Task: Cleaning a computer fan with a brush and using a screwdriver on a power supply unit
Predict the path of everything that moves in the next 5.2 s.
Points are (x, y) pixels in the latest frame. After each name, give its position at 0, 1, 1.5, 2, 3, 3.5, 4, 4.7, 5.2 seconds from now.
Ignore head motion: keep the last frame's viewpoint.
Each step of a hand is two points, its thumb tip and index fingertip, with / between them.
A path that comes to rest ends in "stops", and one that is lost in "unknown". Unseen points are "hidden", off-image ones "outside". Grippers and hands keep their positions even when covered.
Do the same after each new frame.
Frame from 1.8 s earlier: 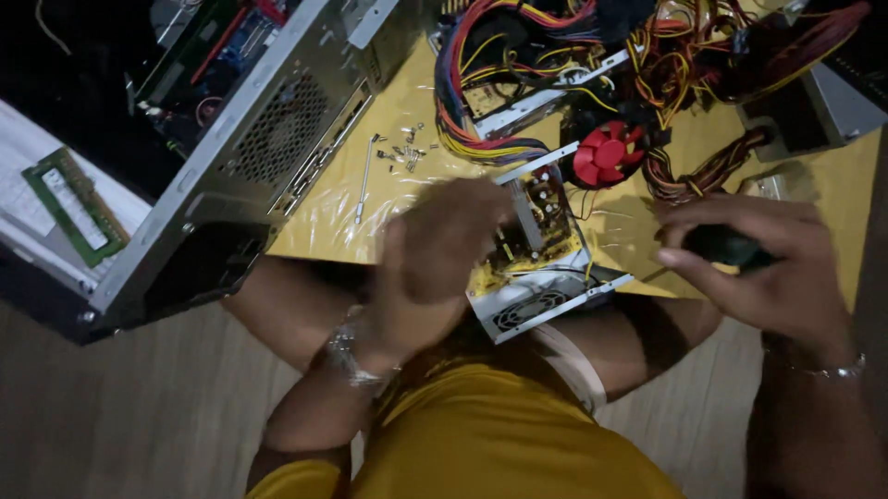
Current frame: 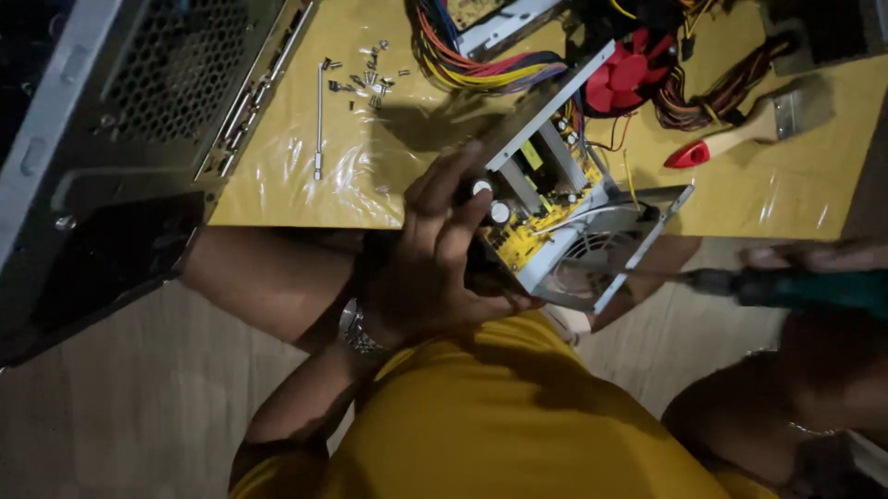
green-handled screwdriver: (756, 286) (731, 266) (729, 257) (696, 287) (596, 272) (581, 276) (601, 263) stops
open power supply unit with yellow circuit board: (572, 201) (587, 201) (593, 200) (587, 199) (561, 189) stops
left hand: (543, 289)/(491, 193) (577, 303)/(534, 186) (575, 301)/(539, 189) (554, 293)/(542, 198) (544, 297)/(521, 173) (520, 262)/(526, 213) (570, 295)/(607, 243) (583, 299)/(576, 246) (590, 301)/(590, 246)
right hand: outside/(863, 245) (832, 278)/(846, 249) (828, 252)/outside (766, 346)/(872, 259) (611, 329)/(659, 280) (620, 316)/(644, 293) (630, 291)/(679, 260) (605, 300)/(680, 240) (628, 308)/(664, 228)

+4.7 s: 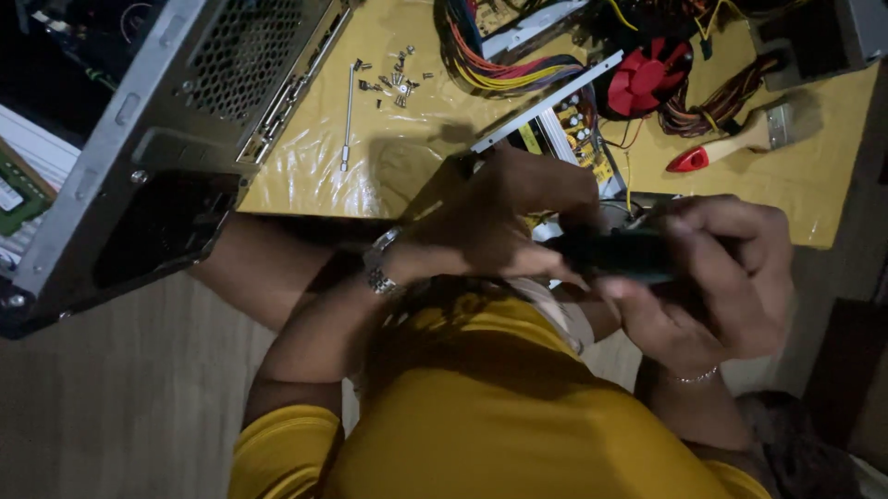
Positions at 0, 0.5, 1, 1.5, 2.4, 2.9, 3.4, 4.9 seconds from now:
green-handled screwdriver: (597, 251) (601, 246) (595, 252) (597, 245) (621, 230) (665, 233) (712, 250) (747, 237)
left hand: (585, 281)/(580, 229) (591, 284)/(593, 228) (586, 282)/(600, 230) (600, 281)/(608, 222) (588, 271)/(612, 218) (523, 250)/(515, 237) (518, 260)/(530, 219) (526, 267)/(451, 115)
right hand: (605, 284)/(674, 223) (627, 287)/(659, 213) (646, 281)/(669, 227) (624, 290)/(669, 217) (635, 261)/(699, 192) (706, 234)/(806, 191) (784, 269)/outside (826, 219)/(852, 209)

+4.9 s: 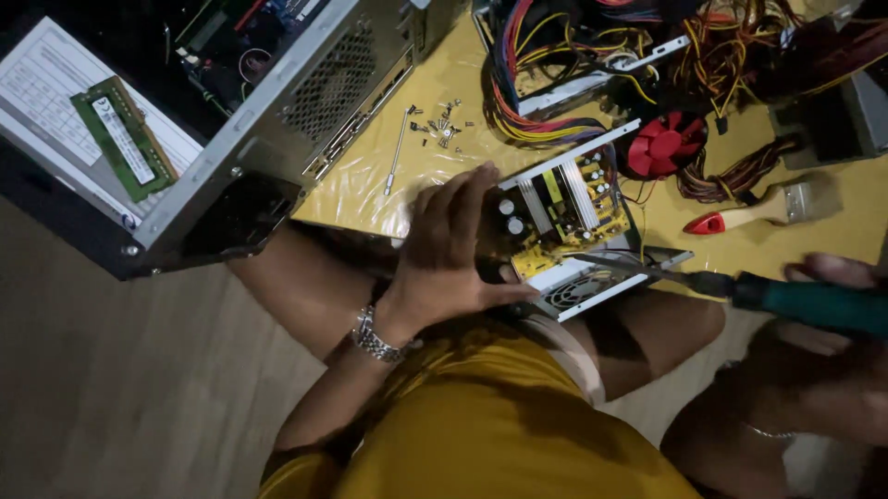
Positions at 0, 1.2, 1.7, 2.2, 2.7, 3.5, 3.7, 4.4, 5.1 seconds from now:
green-handled screwdriver: (749, 291) (575, 214) (572, 212) (571, 201) (595, 194) (593, 235) (590, 244) (624, 253) (606, 238)
open power supply unit with yellow circuit board: (576, 222) (566, 228) (565, 227) (569, 231) (593, 272) (627, 295) (624, 291) (652, 302) (640, 303)
left hand: (544, 300)/(487, 165) (529, 277)/(489, 170) (527, 277)/(487, 171) (514, 271)/(487, 173) (505, 208)/(520, 178) (572, 254)/(566, 217) (574, 253)/(571, 218) (589, 260)/(568, 198) (565, 241)/(549, 216)
right hand: (821, 278)/(844, 269) (580, 215)/(631, 183) (578, 213)/(636, 174) (543, 196)/(611, 161) (561, 181)/(623, 150) (571, 255)/(596, 199) (575, 262)/(592, 207) (586, 269)/(627, 207) (609, 253)/(622, 187)

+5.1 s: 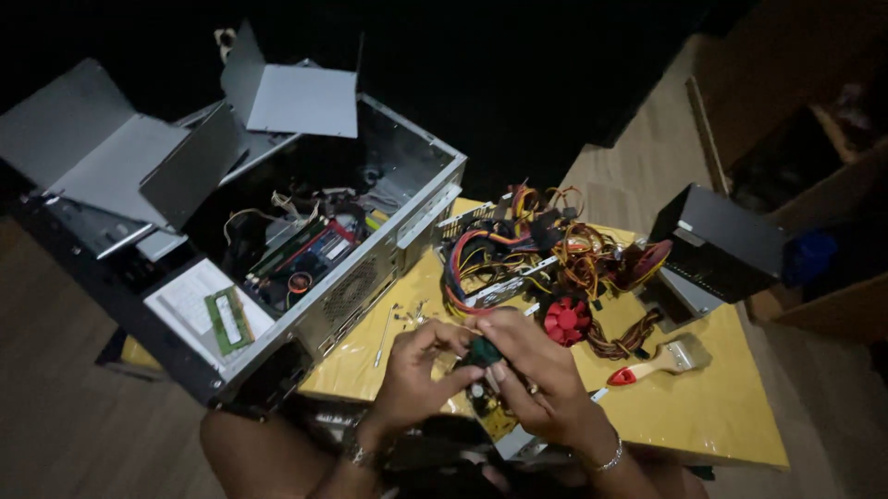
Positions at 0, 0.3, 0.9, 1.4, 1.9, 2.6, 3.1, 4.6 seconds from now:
green-handled screwdriver: (481, 353) (475, 367) (471, 361) (459, 363) (456, 361) (462, 353) (462, 350) (500, 346)
open power supply unit with yellow circuit board: (520, 402) (510, 406) (503, 404) (497, 399) (493, 400) (493, 398) (492, 397) (492, 386)
left hand: (478, 374)/(464, 356) (480, 385)/(455, 369) (475, 385)/(465, 353) (476, 384)/(464, 357) (477, 383)/(471, 348) (484, 375)/(477, 354) (481, 371)/(466, 350) (445, 392)/(438, 366)
right hand: (492, 367)/(475, 322) (481, 389)/(468, 342) (482, 367)/(468, 333) (466, 366)/(459, 345) (458, 369)/(456, 341) (471, 355)/(462, 328) (467, 355)/(459, 320) (526, 345)/(543, 305)

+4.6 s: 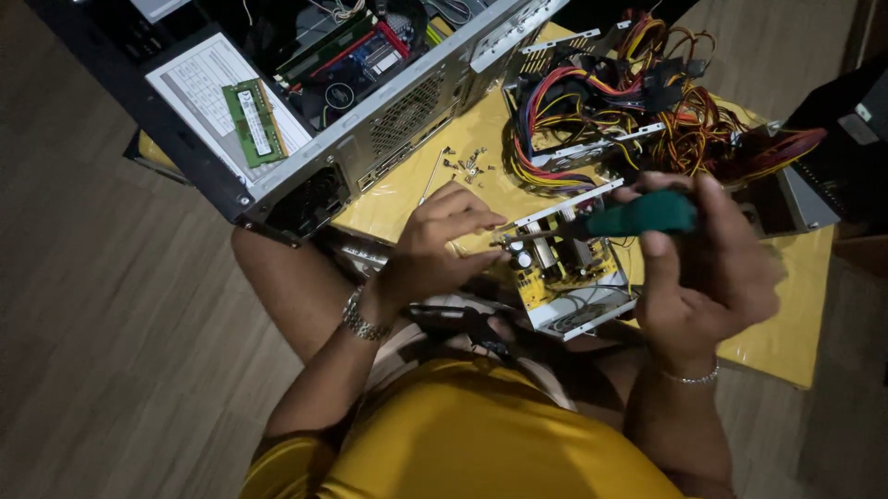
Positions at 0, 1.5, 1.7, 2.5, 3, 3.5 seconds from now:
green-handled screwdriver: (610, 222) hidden (782, 347) (734, 325) (608, 294) (591, 295)
open power supply unit with yellow circuit board: (572, 263) (609, 246) (580, 263) (611, 264) (575, 262) (568, 259)
left hand: (509, 258)/(505, 227) (620, 311)/(624, 301) (557, 328)/(576, 313) (625, 269)/(620, 226) (597, 237)/(595, 203) (608, 255)/(578, 196)

